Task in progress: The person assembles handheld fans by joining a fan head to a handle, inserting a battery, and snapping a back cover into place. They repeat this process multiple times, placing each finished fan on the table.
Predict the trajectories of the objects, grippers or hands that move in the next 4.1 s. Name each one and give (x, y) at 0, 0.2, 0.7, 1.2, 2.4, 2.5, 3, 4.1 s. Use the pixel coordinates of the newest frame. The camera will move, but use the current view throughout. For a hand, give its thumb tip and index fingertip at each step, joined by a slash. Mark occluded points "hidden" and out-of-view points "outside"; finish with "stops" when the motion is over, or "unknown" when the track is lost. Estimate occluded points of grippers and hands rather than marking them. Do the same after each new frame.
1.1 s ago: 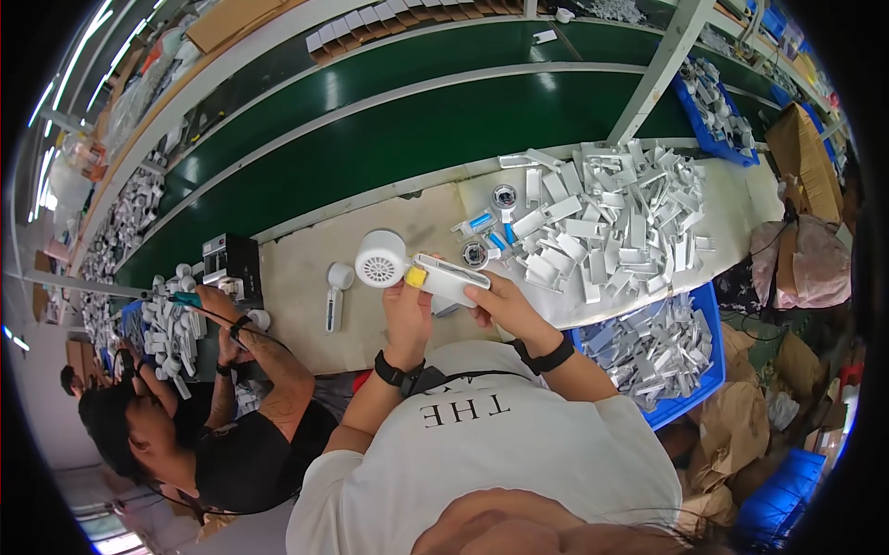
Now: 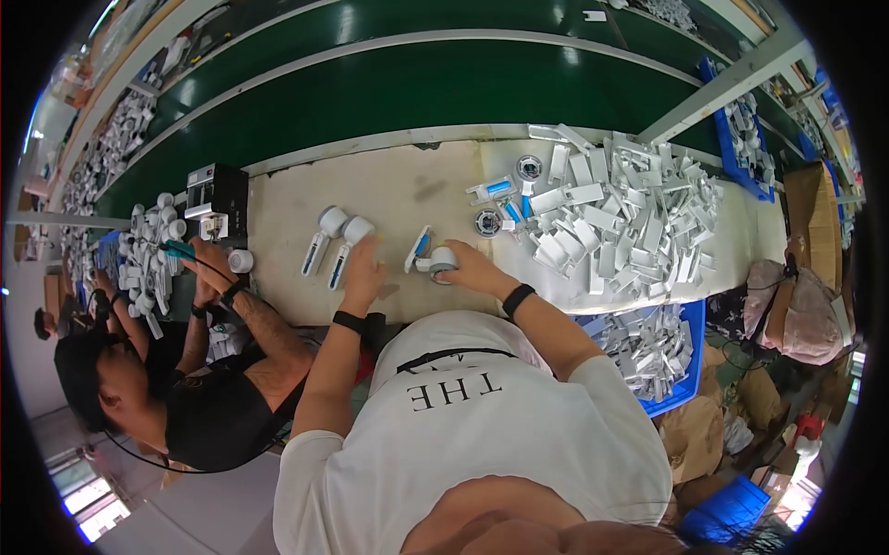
round white fan head: (443, 262) (472, 262) (498, 272) (525, 259) (495, 265) (495, 255) (439, 204) (415, 226)
fan handle with blue battery: (418, 250) (433, 258) (444, 276) (455, 295) (460, 313) (461, 315) (465, 279) (470, 246)
left hand: (374, 259)/(367, 238) (396, 243)/(405, 226) (436, 235)/(463, 236) (469, 262)/(479, 264) (481, 293)/(481, 290) (481, 286)/(485, 285) (453, 239)/(467, 228) (451, 238)/(464, 216)
right hand: (448, 274)/(443, 244) (470, 258)/(456, 247) (517, 251)/(484, 249) (529, 279)/(528, 226) (479, 268)/(491, 233) (478, 253)/(490, 231) (494, 267)/(497, 249) (467, 261)/(480, 250)

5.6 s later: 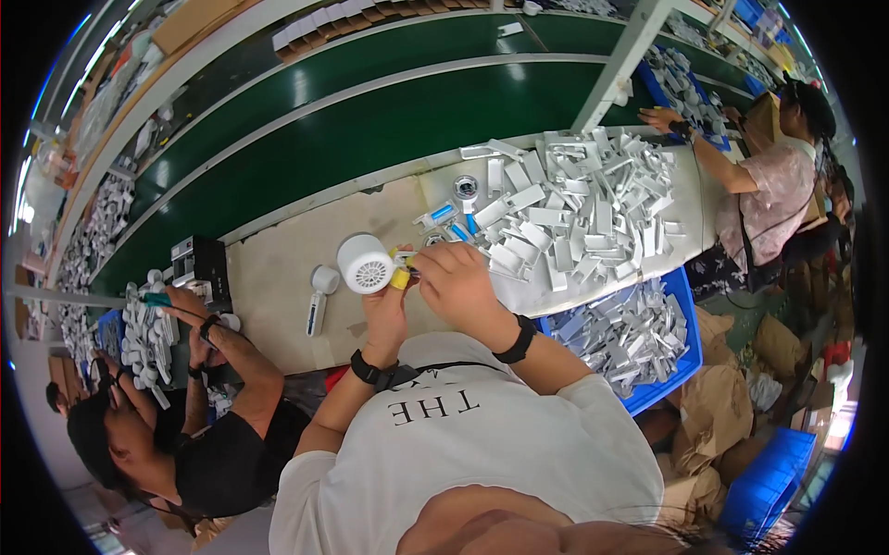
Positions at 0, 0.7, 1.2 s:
white plastic back cover: hidden (558, 244) (463, 243)
right hand: (424, 279)/(415, 261) (553, 252)/(566, 244) (474, 266)/(466, 254)

